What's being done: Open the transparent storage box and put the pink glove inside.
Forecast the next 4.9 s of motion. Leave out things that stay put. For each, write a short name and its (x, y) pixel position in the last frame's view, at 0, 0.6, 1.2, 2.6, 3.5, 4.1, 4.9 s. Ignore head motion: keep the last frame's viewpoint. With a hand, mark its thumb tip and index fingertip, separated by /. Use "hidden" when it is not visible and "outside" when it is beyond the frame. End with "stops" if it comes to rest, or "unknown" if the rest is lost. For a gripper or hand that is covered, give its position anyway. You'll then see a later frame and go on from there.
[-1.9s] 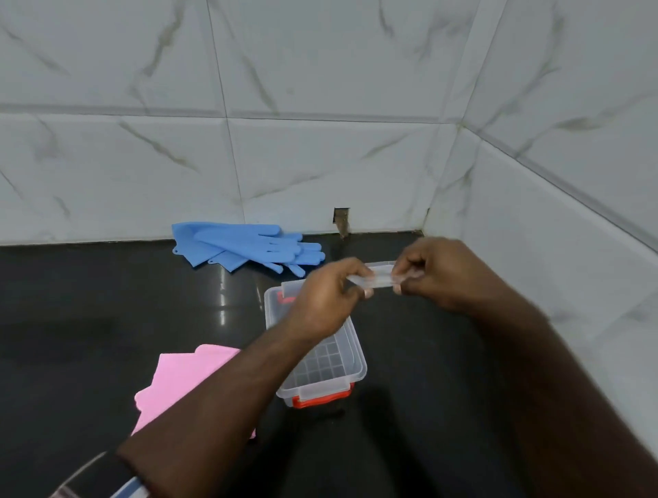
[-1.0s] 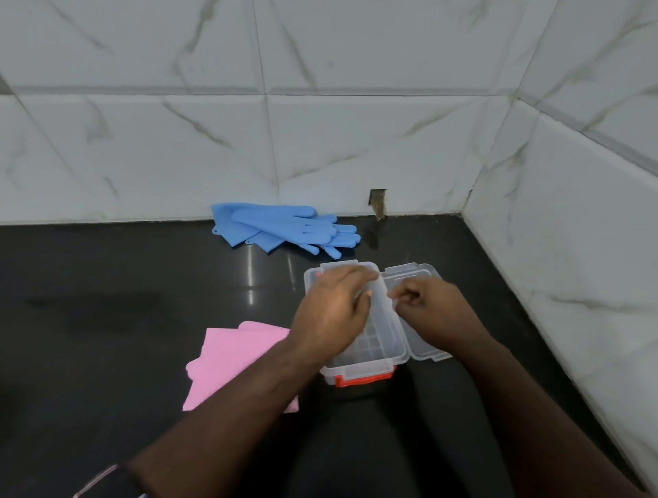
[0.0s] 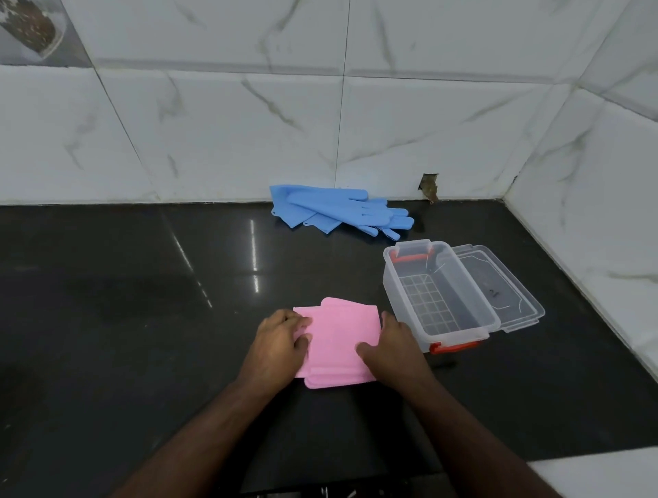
folded pink rubber gloves: (337, 343) (328, 335) (343, 308) (453, 275) (438, 288) (427, 299) (430, 305)
left hand: (303, 335)/(308, 319) (298, 333)/(299, 314) (324, 280)/(325, 273) (423, 271)/(411, 250) (416, 280)/(407, 257) (410, 289)/(403, 284) (414, 304)/(413, 282)
right hand: (357, 341)/(381, 313) (350, 336)/(365, 287) (370, 278)/(378, 230) (484, 266)/(470, 235) (460, 272)/(448, 252) (440, 289)/(436, 291) (448, 310)/(432, 286)

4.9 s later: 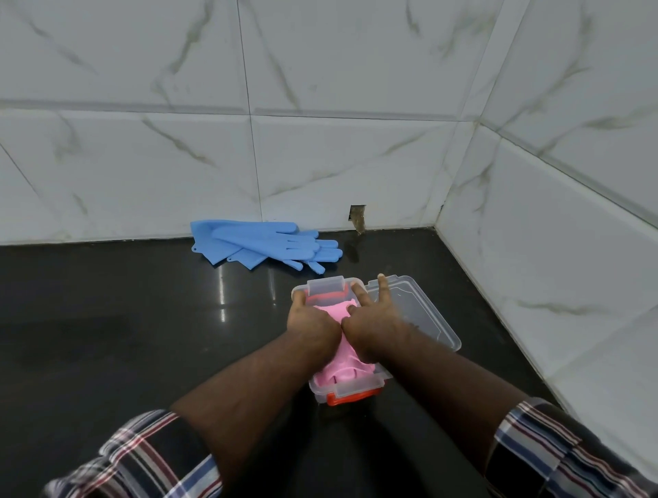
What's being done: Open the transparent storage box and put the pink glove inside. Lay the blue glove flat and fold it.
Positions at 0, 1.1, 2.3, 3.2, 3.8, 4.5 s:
folded pink rubber gloves: (341, 344) (341, 348) (401, 334) stops
blue rubber glove: (263, 238) (263, 238) (263, 238) (237, 236) (225, 276) (225, 320)
left hand: (323, 345)/(326, 320) (335, 357)/(331, 324) (293, 309)/(294, 292) (230, 269)/(235, 261) (220, 300)/(225, 282) (201, 325)/(209, 322)
right hand: (357, 350)/(346, 324) (339, 362)/(335, 320) (311, 291)/(314, 296) (262, 237)/(265, 240) (252, 317)/(252, 309) (262, 311)/(277, 295)

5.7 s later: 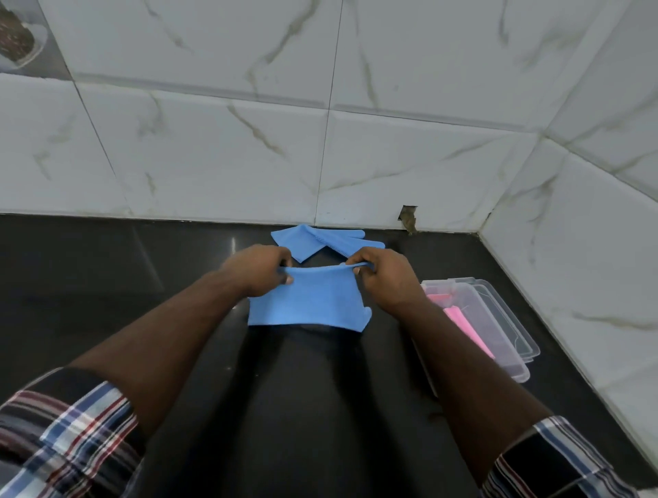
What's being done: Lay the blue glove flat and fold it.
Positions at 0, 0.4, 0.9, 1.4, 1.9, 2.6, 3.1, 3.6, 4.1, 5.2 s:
blue rubber glove: (311, 296) (311, 327) (315, 326) (305, 360) (304, 380) (303, 398) stops
blue rubber glove: (327, 241) (327, 241) (327, 241) (327, 241) (327, 241) (327, 241) (325, 237) (305, 249) (301, 270) (295, 295)
left hand: (291, 277)/(286, 271) (280, 333)/(277, 316) (266, 351)/(269, 356) (247, 395)/(246, 399) (270, 374)/(273, 351) (291, 313)/(291, 300) (282, 298)/(284, 287) (273, 293)/(273, 274) (268, 295)/(264, 270) (241, 279)/(245, 265)
right hand: (365, 269)/(349, 266) (365, 329)/(345, 328) (347, 355)/(335, 351) (332, 394)/(320, 385) (332, 375)/(327, 362) (341, 274)/(336, 265) (332, 252)/(322, 247) (338, 255)/(322, 253) (333, 286)/(334, 264) (340, 274)/(340, 257)

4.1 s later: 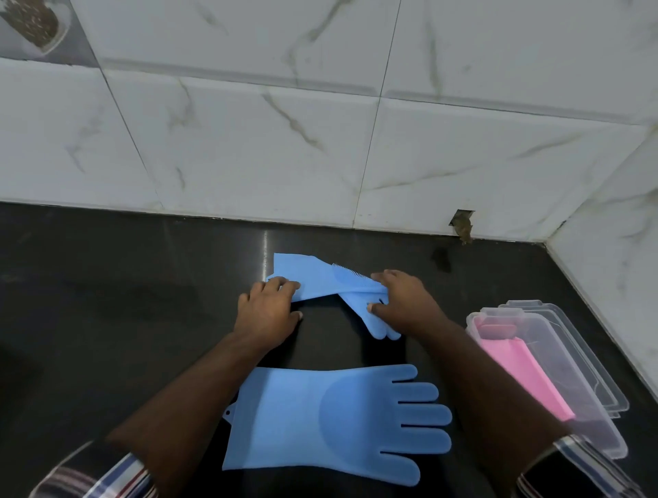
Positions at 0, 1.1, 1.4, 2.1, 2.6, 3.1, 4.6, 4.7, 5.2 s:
blue rubber glove: (337, 285) (329, 314) (327, 315) (341, 329) (340, 395) (347, 392) (341, 406) (340, 414) (339, 420)
left hand: (299, 310)/(297, 281) (271, 290)/(276, 273) (273, 284)/(283, 277) (284, 315)/(283, 317) (276, 392)/(276, 381) (284, 433)/(290, 414) (254, 425)/(262, 418) (255, 443)/(260, 432) (247, 471)/(252, 449)
right hand: (372, 305)/(374, 277) (382, 291)/(382, 271) (366, 291)/(366, 273) (407, 314)/(400, 314) (409, 412)/(403, 392) (439, 396)/(448, 368) (418, 434)/(412, 425) (410, 458)/(406, 444) outside/(384, 458)

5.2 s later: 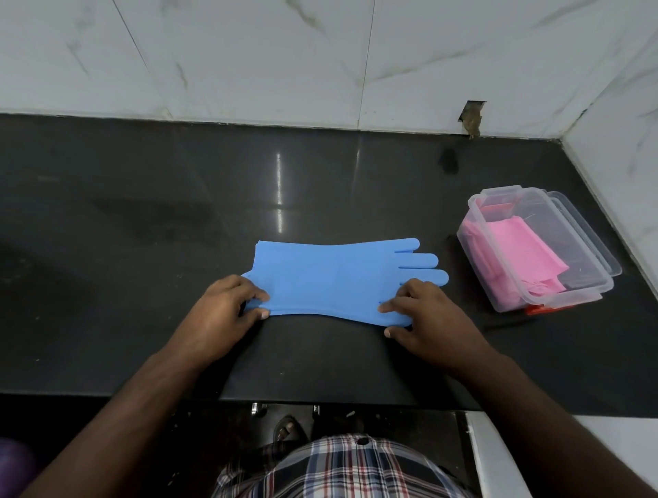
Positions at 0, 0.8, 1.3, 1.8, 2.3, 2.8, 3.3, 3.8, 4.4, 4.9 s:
blue rubber glove: (337, 303) (337, 303) (337, 303) (337, 303) (336, 289) (332, 289) (332, 290) (335, 286) (343, 283) (343, 283)
left hand: (264, 315)/(267, 301) (260, 304)/(260, 308) (324, 279)/(320, 249) (281, 255)/(277, 234) (251, 243)/(256, 247) (248, 242)/(254, 245) (248, 241)/(253, 244) (254, 241)/(258, 242) (317, 272)/(310, 247) (318, 276)/(313, 245)
right hand: (385, 333)/(377, 307) (397, 300)/(391, 294) (337, 280)/(347, 253) (387, 259)/(399, 238) (415, 237)/(413, 230) (405, 248)/(407, 233) (401, 244)/(409, 233) (412, 248)/(419, 228) (371, 260)/(378, 236) (368, 268)/(379, 241)

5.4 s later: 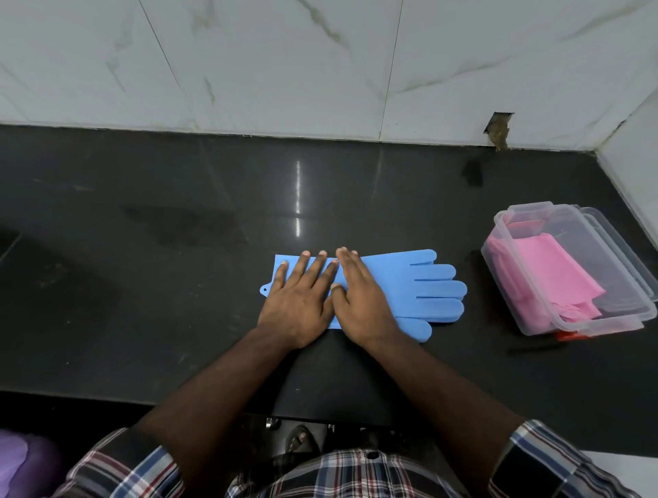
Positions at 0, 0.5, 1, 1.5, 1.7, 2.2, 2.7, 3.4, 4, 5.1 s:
blue rubber glove: (370, 298) (370, 298) (356, 296) (356, 295) (357, 294) (356, 294) (360, 296) (312, 302) (321, 318) (344, 322)
blue rubber glove: (370, 292) (370, 292) (358, 291) (358, 290) (358, 290) (357, 289) (361, 290) (313, 295) (325, 313) (347, 317)
left hand: (334, 291)/(331, 260) (271, 265)/(287, 250) (276, 260)/(276, 260) (279, 255)/(277, 249) (280, 251)/(280, 242) (284, 248)/(285, 243) (286, 247)/(288, 242) (235, 254)/(236, 243) (348, 259)/(349, 252) (373, 268)/(374, 255)
right hand: (338, 283)/(341, 248) (346, 275)/(350, 246) (329, 265)/(339, 237) (336, 265)/(340, 238) (340, 264)/(341, 239) (269, 305)/(265, 275) (246, 313)/(265, 294) (230, 325)/(217, 318) (351, 329)/(346, 322) (382, 327)/(379, 324)

